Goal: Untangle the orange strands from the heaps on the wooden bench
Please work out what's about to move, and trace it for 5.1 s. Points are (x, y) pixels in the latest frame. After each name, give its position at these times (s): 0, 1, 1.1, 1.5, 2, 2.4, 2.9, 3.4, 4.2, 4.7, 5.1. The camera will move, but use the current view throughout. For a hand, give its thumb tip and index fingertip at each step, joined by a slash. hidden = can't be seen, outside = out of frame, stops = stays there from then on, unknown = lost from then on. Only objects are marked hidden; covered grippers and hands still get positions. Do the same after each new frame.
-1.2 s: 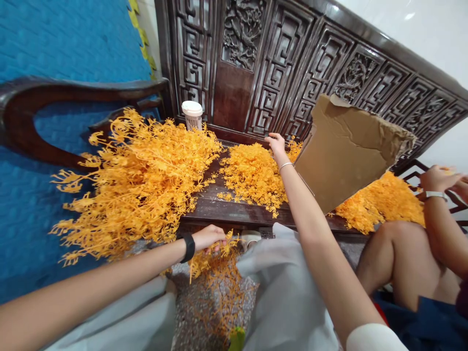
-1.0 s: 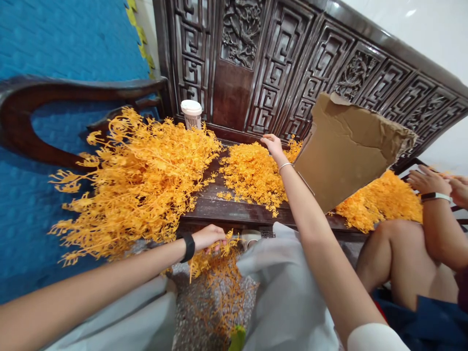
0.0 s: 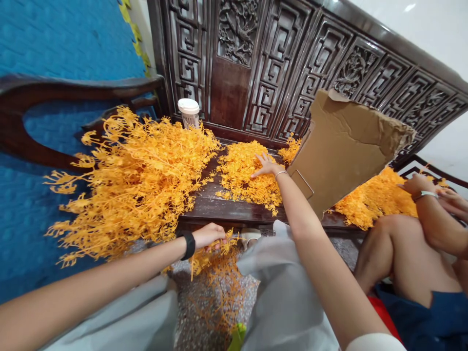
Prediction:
orange branching plastic sprig: (213, 252) (207, 237) (211, 231) (199, 225) (200, 231) (199, 235) (214, 243) (229, 229) (232, 251) (216, 226) (217, 230)
left hand: (231, 236)/(225, 242) (230, 204)/(229, 211) (226, 191)/(229, 197) (207, 175)/(210, 175) (218, 184)/(217, 189) (222, 183)/(219, 190) (229, 191)/(230, 196) (235, 188)/(234, 192) (249, 201)/(251, 209) (223, 189)/(224, 192) (227, 195)/(229, 203)
right hand: (254, 178)/(256, 155) (266, 163)/(260, 160) (263, 161)/(257, 158) (221, 146)/(219, 165) (216, 181)/(220, 181) (235, 171)/(232, 173) (240, 170)/(241, 179) (246, 150)/(244, 160) (268, 157)/(269, 155) (240, 175)/(235, 188) (234, 193)/(234, 197)

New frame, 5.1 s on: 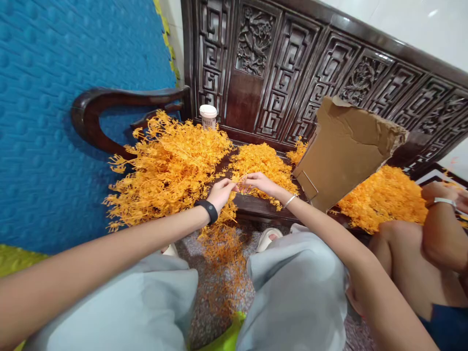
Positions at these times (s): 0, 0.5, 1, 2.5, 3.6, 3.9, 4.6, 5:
orange branching plastic sprig: (225, 212) (235, 208) (239, 232) (215, 222) (232, 229) (228, 228) (230, 213) (233, 210)
left hand: (236, 184)/(236, 190) (239, 179)/(240, 182) (256, 193)/(257, 201) (237, 189)/(236, 196) (250, 199)/(253, 205) (245, 196)/(248, 202) (235, 178)/(237, 185) (231, 164)/(239, 170)
right hand: (242, 184)/(241, 188) (244, 170)/(245, 175) (281, 155)/(281, 159) (250, 181)/(253, 180) (279, 154)/(279, 151) (281, 152)/(285, 145) (238, 170)/(248, 182) (231, 187)/(231, 177)

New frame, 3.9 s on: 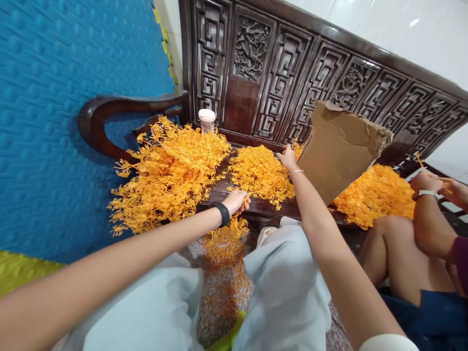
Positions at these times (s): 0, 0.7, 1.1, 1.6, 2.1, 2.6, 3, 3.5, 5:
orange branching plastic sprig: (232, 227) (234, 212) (237, 209) (229, 209) (222, 213) (235, 202) (241, 200) (253, 231) (226, 209)
left hand: (247, 196)/(250, 201) (237, 180)/(240, 186) (234, 166)/(242, 171) (230, 159)/(243, 175) (241, 181)/(242, 188) (244, 171)/(244, 174) (247, 170)/(248, 172) (270, 199)/(273, 205) (244, 181)/(238, 184)
right hand: (279, 154)/(283, 147) (241, 171)/(250, 183) (234, 187)/(233, 178) (235, 181)/(237, 180) (252, 166)/(253, 164) (255, 150)/(253, 150) (254, 149)/(252, 148) (282, 158)/(280, 159) (253, 176)/(255, 178)

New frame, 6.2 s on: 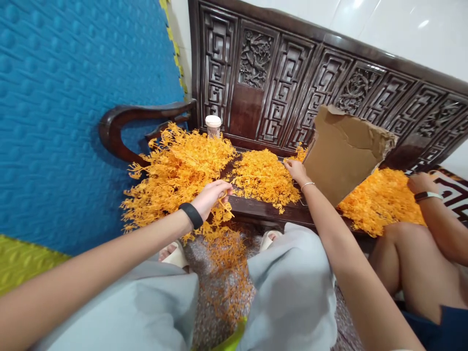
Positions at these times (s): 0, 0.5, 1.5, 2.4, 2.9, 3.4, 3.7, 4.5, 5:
orange branching plastic sprig: (218, 214) (208, 207) (214, 209) (211, 211) (208, 206) (217, 204) (226, 201) (233, 185) (217, 201)
left hand: (234, 186)/(232, 190) (220, 168)/(231, 170) (238, 175)/(235, 174) (222, 160)/(229, 172) (235, 181)/(233, 181) (229, 165)/(227, 181) (227, 164)/(218, 181) (231, 161)/(223, 179) (222, 165)/(201, 184)
right hand: (286, 165)/(285, 168) (270, 162)/(273, 168) (236, 178)/(240, 176) (230, 188)/(229, 187) (237, 174)/(238, 175) (246, 167)/(250, 170) (249, 168)/(252, 171) (263, 148)/(259, 149) (274, 159)/(278, 156)

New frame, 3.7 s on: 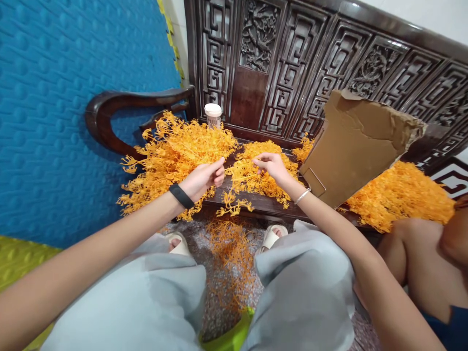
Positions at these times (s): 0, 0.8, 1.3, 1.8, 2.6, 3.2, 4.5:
orange branching plastic sprig: (228, 198) (235, 180) (218, 199) (217, 200) (218, 194) (230, 191) (207, 206)
left hand: (228, 157)/(219, 176) (233, 153)/(224, 174) (222, 158)/(199, 180) (222, 154)/(203, 174) (220, 154)/(203, 173) (227, 160)/(214, 178) (226, 166)/(196, 186)
right hand: (253, 161)/(255, 164) (268, 139)/(263, 140) (279, 151)/(283, 148) (271, 150)/(273, 149) (250, 173)/(251, 175) (266, 161)/(266, 168) (238, 166)/(239, 171)

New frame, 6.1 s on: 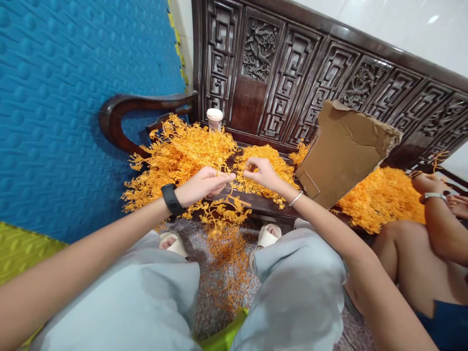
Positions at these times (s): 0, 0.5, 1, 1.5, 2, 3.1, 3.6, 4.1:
orange branching plastic sprig: (222, 208) (226, 188) (221, 197) (213, 194) (211, 202) (215, 200) (210, 211) hidden
left hand: (236, 178)/(213, 190) (235, 163)/(221, 175) (242, 160)/(224, 178) (220, 156)/(196, 173) (213, 155)/(192, 170) (230, 169)/(208, 182) (228, 179)/(197, 192) unknown
right hand: (245, 173)/(246, 174) (250, 147)/(250, 152) (271, 150)/(269, 150) (261, 156)/(262, 157) (247, 180)/(236, 171) (263, 158)/(264, 160) (275, 166)/(278, 164) (247, 171)/(242, 171)

